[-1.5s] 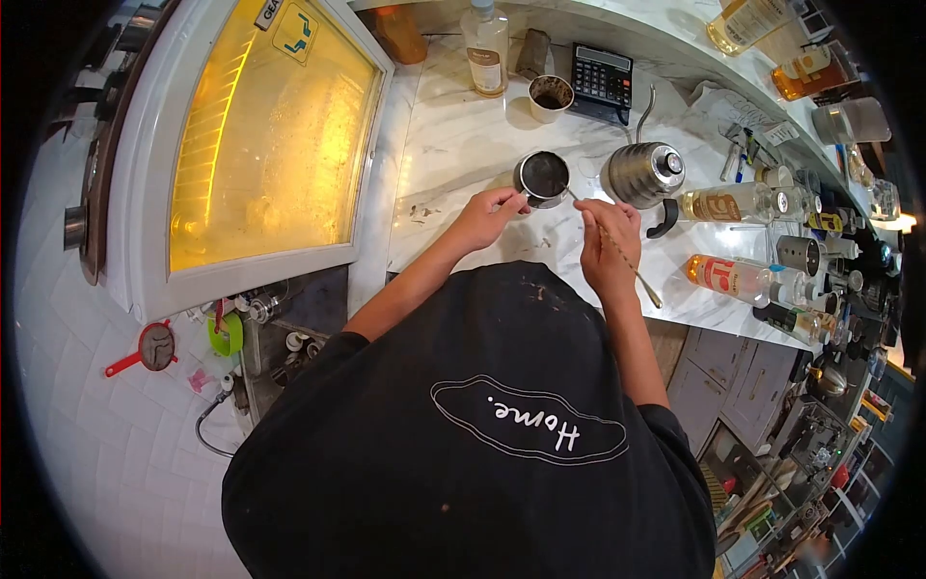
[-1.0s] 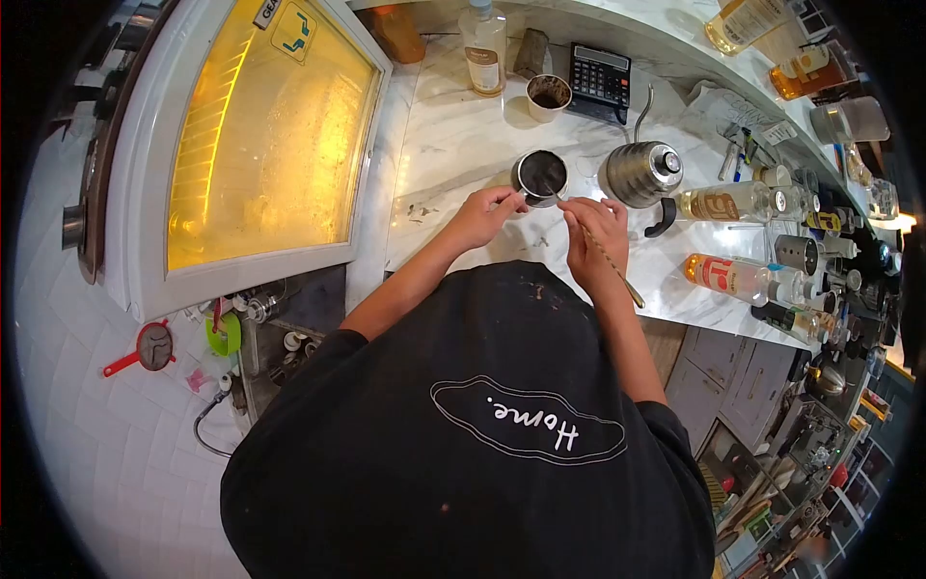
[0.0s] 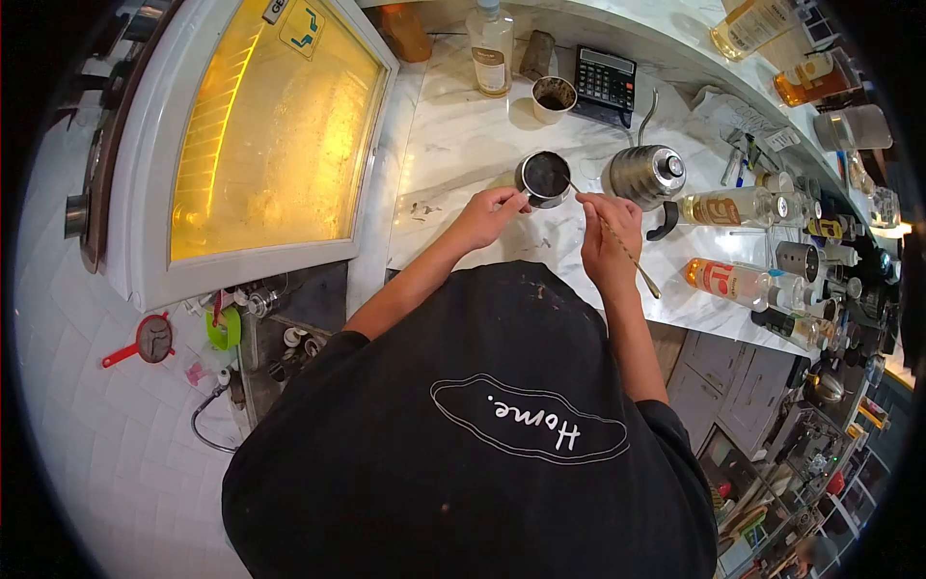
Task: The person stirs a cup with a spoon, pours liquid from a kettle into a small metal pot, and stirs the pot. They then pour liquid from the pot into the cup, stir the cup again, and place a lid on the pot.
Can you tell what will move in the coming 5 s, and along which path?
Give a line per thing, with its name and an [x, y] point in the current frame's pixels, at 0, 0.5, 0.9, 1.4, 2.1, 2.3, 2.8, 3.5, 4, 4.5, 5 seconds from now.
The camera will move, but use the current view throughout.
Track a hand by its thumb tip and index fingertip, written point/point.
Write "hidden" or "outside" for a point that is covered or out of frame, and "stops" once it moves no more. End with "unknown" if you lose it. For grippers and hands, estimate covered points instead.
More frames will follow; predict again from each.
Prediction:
long twisted bar spoon: [606, 224] [604, 235] [605, 232] [596, 238] [600, 239] [592, 234] [606, 230] [598, 238] [630, 217] [634, 221] [620, 219]
right hand: [584, 206]/[582, 198] [582, 214]/[578, 209] [583, 213]/[582, 205] [574, 217]/[571, 208] [580, 218]/[578, 208] [573, 213]/[571, 203] [585, 211]/[583, 201] [580, 217]/[582, 206] [622, 203]/[607, 196] [631, 209]/[612, 207] [610, 208]/[597, 200]

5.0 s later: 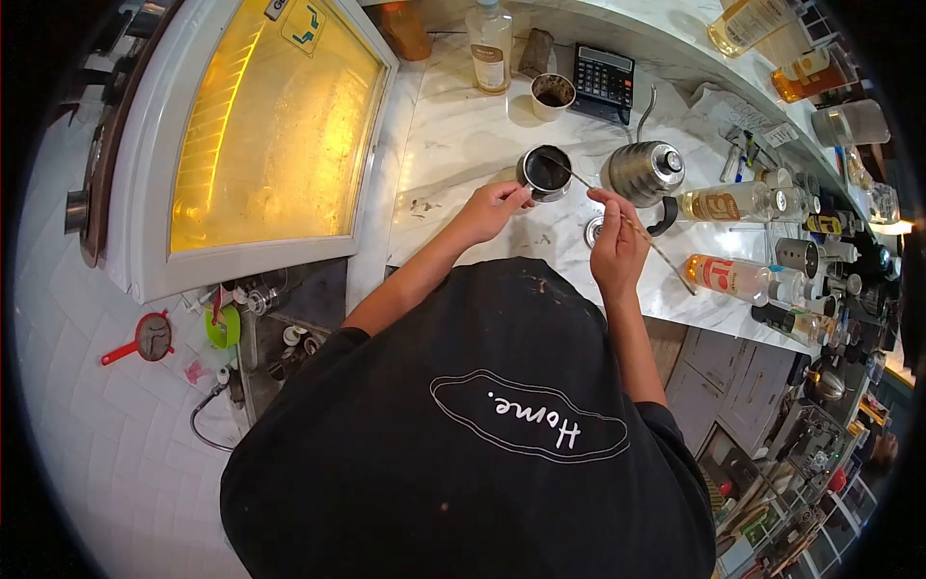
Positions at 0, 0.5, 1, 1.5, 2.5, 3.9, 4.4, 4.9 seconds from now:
long twisted bar spoon: [619, 213] [611, 225] [617, 228] [605, 227] [629, 220] [607, 230] stops
right hand: [609, 201]/[597, 194] [596, 208]/[588, 198] [607, 215]/[598, 200] [591, 216]/[584, 201] [619, 211]/[605, 200] [593, 213]/[586, 201] [601, 224]/[592, 215] [592, 217]/[588, 210]

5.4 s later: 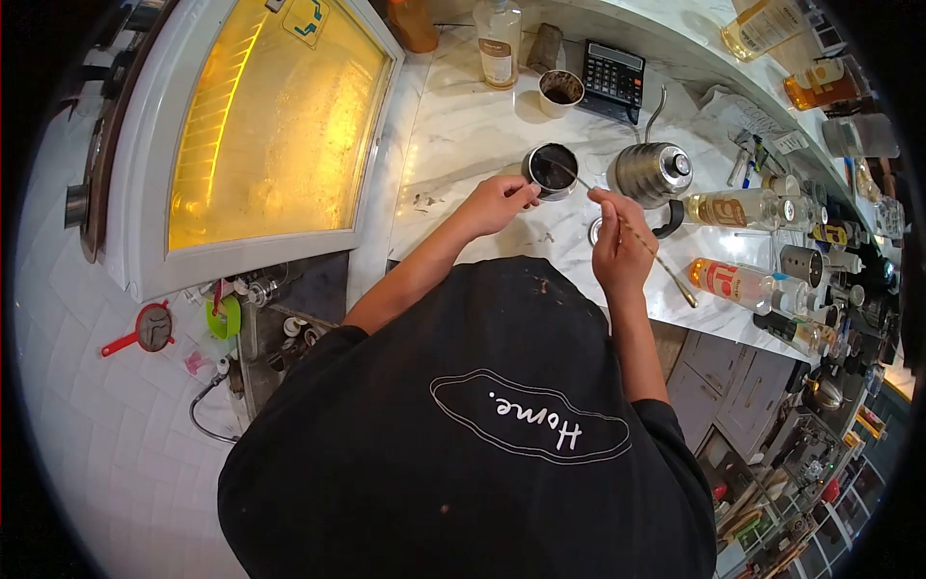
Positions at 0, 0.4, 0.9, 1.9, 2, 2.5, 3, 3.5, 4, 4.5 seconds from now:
long twisted bar spoon: [624, 223] [620, 224] [625, 213] [643, 206] [636, 201] [637, 162] [640, 190] [624, 183] [640, 151] [631, 187]
right hand: [602, 203]/[598, 197] [602, 204]/[596, 197] [611, 193]/[601, 188] [613, 187]/[613, 187] [602, 186]/[604, 187] [624, 148]/[610, 151] [620, 177]/[615, 176] [584, 170]/[591, 172] [618, 141]/[608, 139] [603, 177]/[609, 178]

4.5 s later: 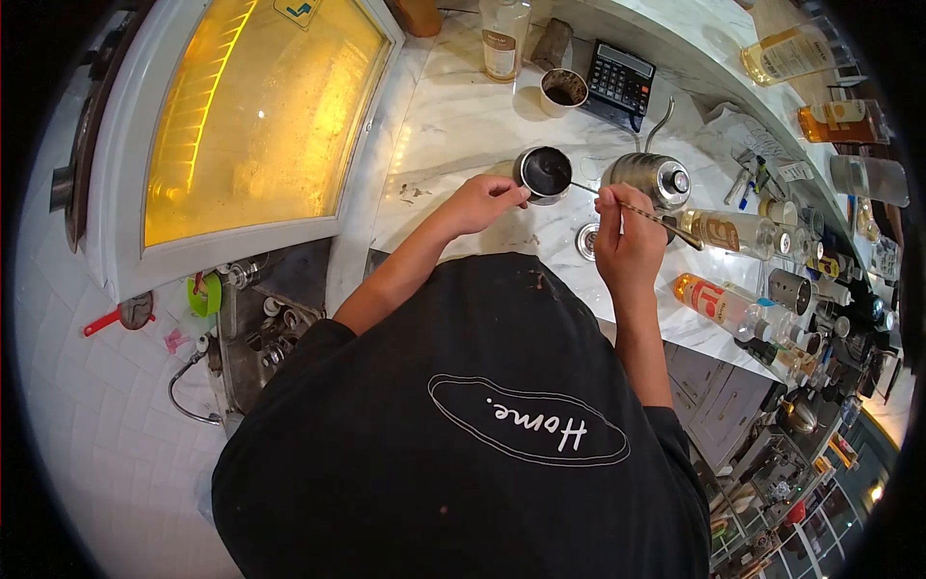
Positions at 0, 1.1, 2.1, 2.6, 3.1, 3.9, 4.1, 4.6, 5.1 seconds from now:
long twisted bar spoon: [625, 206] [609, 204] [610, 199] [627, 177] [607, 203] [610, 204] [613, 194] [611, 208] [623, 187]
right hand: [597, 192]/[604, 194] [586, 193]/[593, 193] [587, 190]/[590, 193] [608, 169]/[599, 161] [585, 193]/[587, 192] [594, 193]/[594, 191] [586, 184]/[576, 183] [594, 196]/[593, 199] [605, 174]/[596, 167]

